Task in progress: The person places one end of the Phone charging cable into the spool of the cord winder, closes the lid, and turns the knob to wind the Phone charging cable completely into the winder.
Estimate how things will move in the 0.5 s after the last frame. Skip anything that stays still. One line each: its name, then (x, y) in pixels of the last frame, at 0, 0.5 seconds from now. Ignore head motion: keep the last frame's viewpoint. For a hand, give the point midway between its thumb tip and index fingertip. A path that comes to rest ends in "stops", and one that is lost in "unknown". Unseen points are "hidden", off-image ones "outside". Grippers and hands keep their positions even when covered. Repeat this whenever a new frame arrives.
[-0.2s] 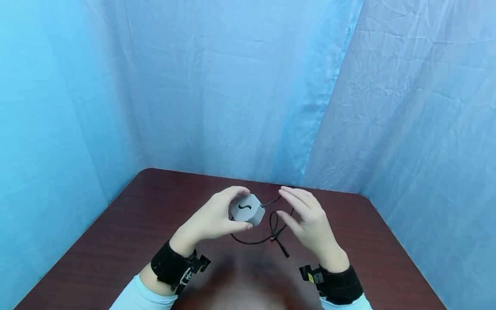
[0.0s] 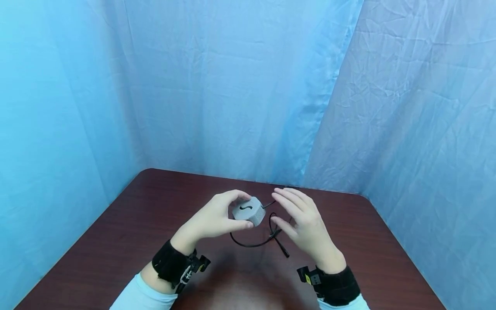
gray hexagonal cord winder: (249, 212) (255, 221)
black phone charging cable: (273, 232) (273, 247)
left hand: (253, 212) (258, 221)
right hand: (274, 206) (268, 217)

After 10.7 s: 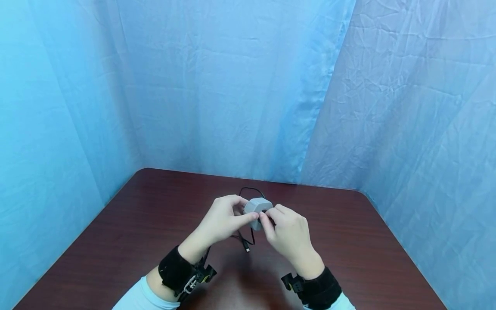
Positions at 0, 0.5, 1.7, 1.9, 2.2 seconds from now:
gray hexagonal cord winder: (258, 212) (261, 204) (249, 201) (248, 203) (250, 210)
black phone charging cable: (246, 240) (234, 173) (243, 229) (241, 234) (239, 244)
left hand: (256, 211) (257, 209) (246, 201) (244, 200) (247, 204)
right hand: (266, 218) (269, 213) (284, 198) (285, 198) (274, 206)

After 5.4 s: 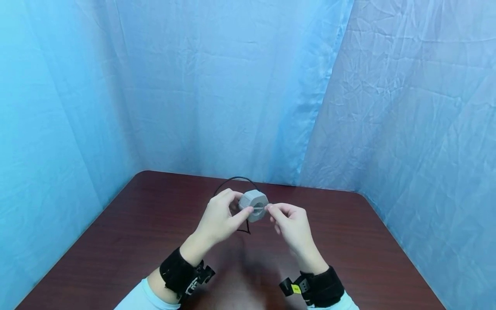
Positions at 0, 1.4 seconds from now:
gray hexagonal cord winder: (253, 206) (249, 232)
black phone charging cable: (247, 229) (230, 259)
left hand: (250, 205) (249, 222)
right hand: (268, 209) (255, 231)

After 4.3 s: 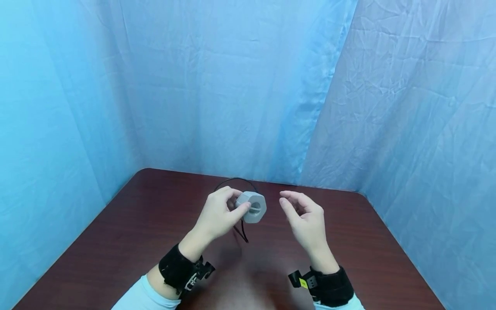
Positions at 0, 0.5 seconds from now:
black phone charging cable: (244, 234) (239, 244)
right hand: (283, 198) (273, 209)

